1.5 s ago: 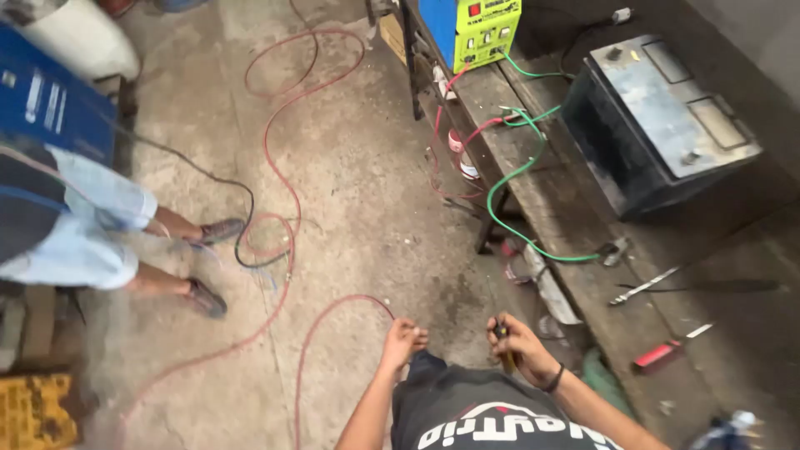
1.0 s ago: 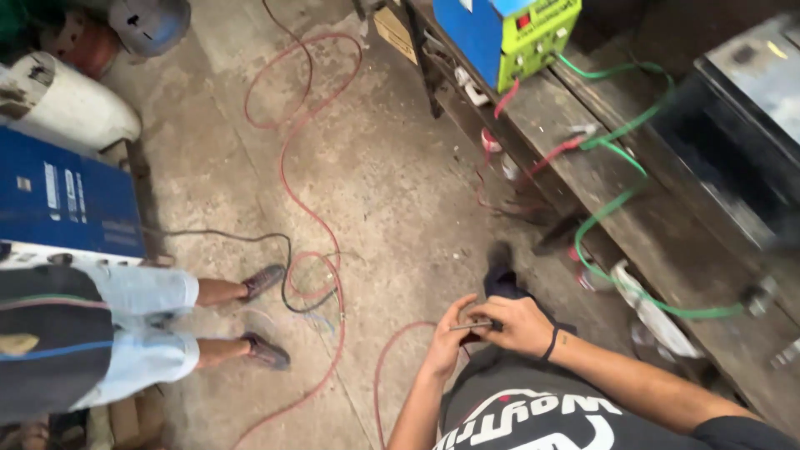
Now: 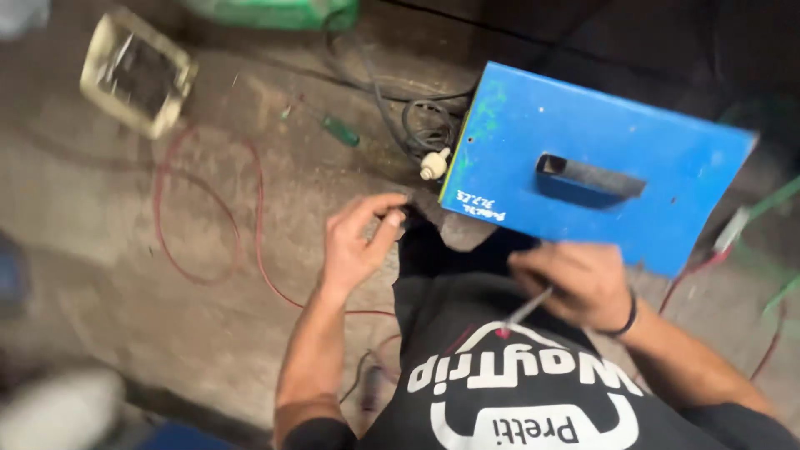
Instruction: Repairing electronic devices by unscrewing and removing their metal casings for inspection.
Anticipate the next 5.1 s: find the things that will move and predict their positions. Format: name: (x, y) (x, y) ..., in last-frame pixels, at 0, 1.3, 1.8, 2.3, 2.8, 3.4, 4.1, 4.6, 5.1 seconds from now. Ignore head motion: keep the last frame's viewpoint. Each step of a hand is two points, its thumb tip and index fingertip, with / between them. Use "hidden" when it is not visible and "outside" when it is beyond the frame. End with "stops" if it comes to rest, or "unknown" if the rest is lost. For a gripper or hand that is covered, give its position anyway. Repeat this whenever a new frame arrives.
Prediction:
yellow and black screwdriver: (540, 300) (467, 124) (472, 124) (479, 137) (482, 131) (474, 125) (479, 125) (476, 118) (473, 121)
left hand: (397, 216)/(404, 200) (471, 107)/(530, 88) (470, 129)/(527, 94) (470, 127)/(529, 95) (478, 123)/(529, 94) (474, 122)/(528, 94) (472, 115)/(528, 95) (472, 128)/(525, 99) (473, 128)/(528, 98)
right hand: (521, 280)/(513, 265) (479, 118)/(483, 114) (473, 123)/(481, 136) (478, 140)/(484, 127) (467, 115)/(488, 150) (469, 128)/(486, 129) (471, 125)/(487, 135) (467, 115)/(489, 131) (469, 133)/(491, 137)

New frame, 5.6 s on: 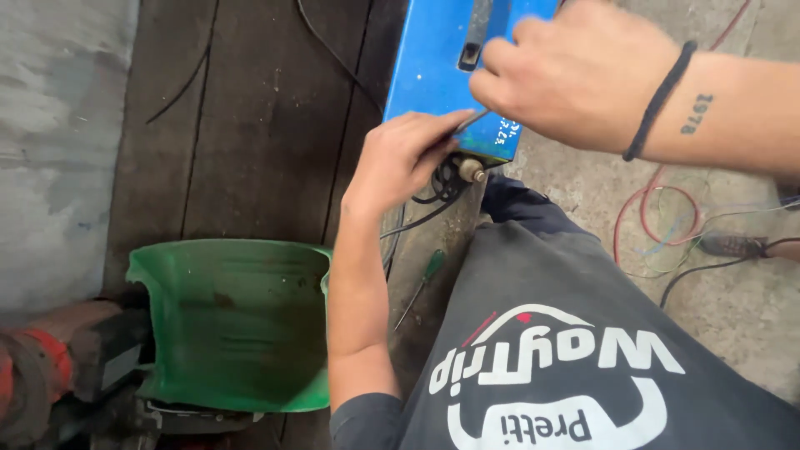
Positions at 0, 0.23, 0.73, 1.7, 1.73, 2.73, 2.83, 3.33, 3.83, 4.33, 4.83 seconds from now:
yellow and black screwdriver: (478, 116) (466, 102) (455, 111) (457, 116) (455, 114) hidden hidden hidden hidden (514, 127) (557, 273)
left hand: (447, 133)/(464, 105) (449, 125)/(463, 105) (451, 127)/(458, 117) (450, 139)/(459, 129) (449, 141)/(460, 129) (453, 131)/(454, 131) (456, 130)/(459, 126) (459, 131)/(464, 129) (461, 132)/(467, 129) (447, 167)/(442, 135) (391, 346)/(379, 331)
right hand: (522, 80)/(525, 95) (483, 74)/(492, 80) (474, 83)/(466, 91) (438, 148)/(509, 98) (426, 150)/(514, 103) (439, 159)/(510, 82) (470, 109)/(475, 102) (494, 87)/(459, 107) (487, 105)/(501, 115) (511, 133)/(582, 105) (563, 275)/(561, 286)

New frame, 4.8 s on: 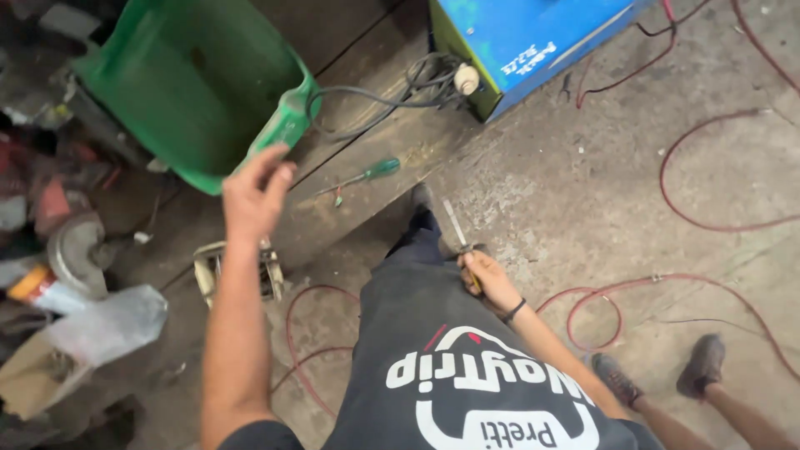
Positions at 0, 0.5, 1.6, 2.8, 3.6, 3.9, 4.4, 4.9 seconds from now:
yellow and black screwdriver: (465, 250) (481, 219) (407, 226) (545, 238) (541, 158) (544, 154) (545, 162) (539, 163)
small metal screw: hidden hidden (287, 119) (503, 197) (500, 106) (503, 107) (507, 101) (499, 111)
left hand: (289, 171)/(289, 150) (204, 122)/(201, 97) (282, 118)/(285, 110) (501, 198)/(503, 188) (497, 108)/(505, 102) (498, 107)/(508, 102) (521, 128)/(532, 129) (536, 137)/(549, 126)
right hand: (467, 254)/(459, 262) (477, 236)/(488, 232) (402, 240)/(413, 226) (550, 251)/(548, 235) (541, 172)/(548, 153) (545, 169)/(553, 150) (569, 160)/(551, 154) (574, 181)/(551, 188)

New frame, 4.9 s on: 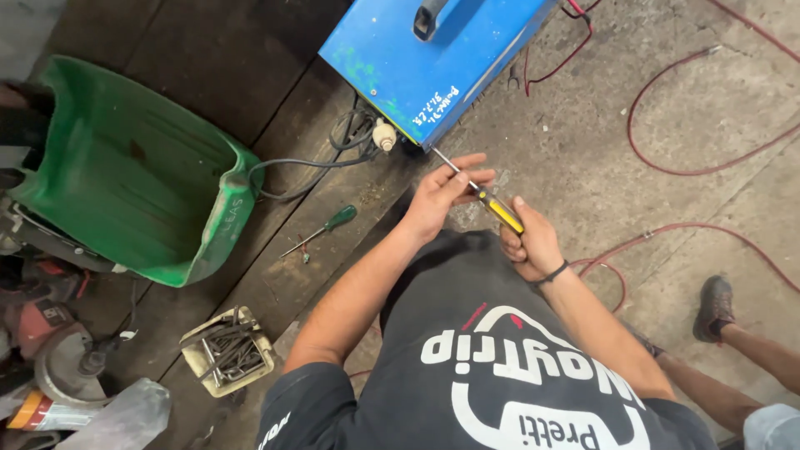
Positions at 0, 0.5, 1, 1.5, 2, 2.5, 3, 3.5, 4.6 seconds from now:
yellow and black screwdriver: (480, 193) (483, 190) (479, 193) (480, 191) (479, 197) (479, 192) (509, 239) (411, 258) (407, 268)
left hand: (467, 174)/(479, 158) (466, 170)/(478, 159) (463, 166)/(480, 158) (459, 162)/(476, 163) (453, 161)/(470, 163) (451, 160)/(469, 161) (319, 220)/(322, 206) (186, 169)/(176, 153) (342, 231)/(352, 226)
right hand: (519, 200)/(500, 210) (531, 201)/(510, 248) (526, 202)/(505, 245) (519, 201)/(485, 220) (514, 196)/(489, 206) (506, 209)/(489, 220) (501, 256)/(493, 226) (395, 261)/(398, 262) (405, 281)/(411, 263)

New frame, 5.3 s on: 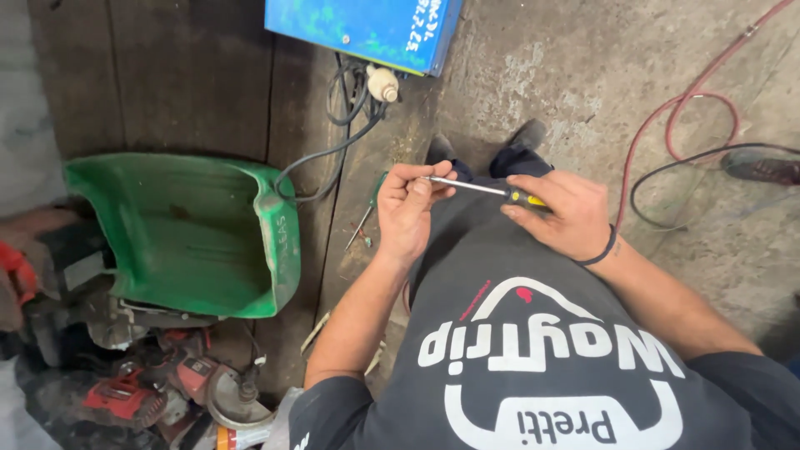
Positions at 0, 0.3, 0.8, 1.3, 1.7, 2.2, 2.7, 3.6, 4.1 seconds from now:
yellow and black screwdriver: (505, 194) (507, 178) (520, 118) (517, 97) (508, 100) (500, 100) (511, 83) (548, 96) (514, 158)
small metal screw: (426, 177) (434, 150) (455, 86) (445, 79) (440, 79) (440, 75) (439, 72) hidden hidden
left hand: (423, 181)/(429, 172) (435, 154)/(441, 145) (456, 91)/(463, 80) (449, 83)/(454, 76) (444, 81)/(449, 77) (443, 80)/(445, 94) (452, 86)/(448, 77) (442, 91)/(438, 85) (424, 79)/(426, 92)
right hand: (507, 205)/(509, 183) (511, 188)/(511, 167) (520, 130)/(527, 111) (518, 111)/(526, 95) (509, 112)/(526, 102) (503, 116)/(512, 101) (521, 96)/(525, 83) (553, 108)/(546, 99) (513, 167)/(518, 158)

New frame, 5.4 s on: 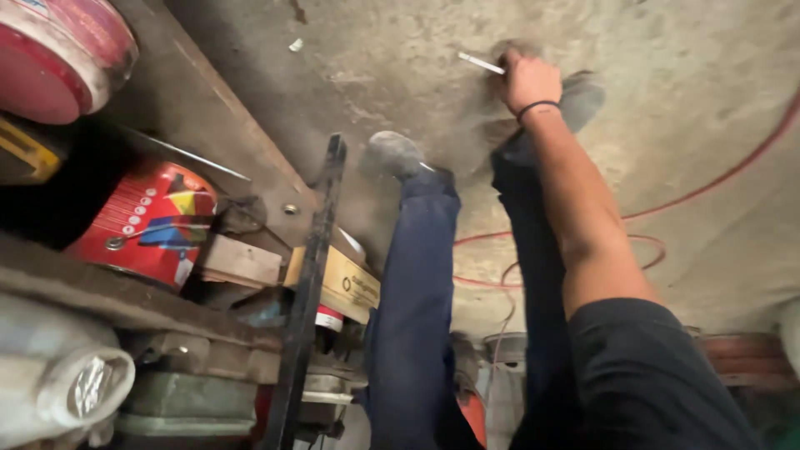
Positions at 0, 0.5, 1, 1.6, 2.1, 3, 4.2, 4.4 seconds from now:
yellow and black screwdriver: (495, 69) (467, 68) outside outside outside outside outside outside
right hand: (495, 75)/(507, 66) (470, 92)/(472, 78) outside outside outside outside outside outside

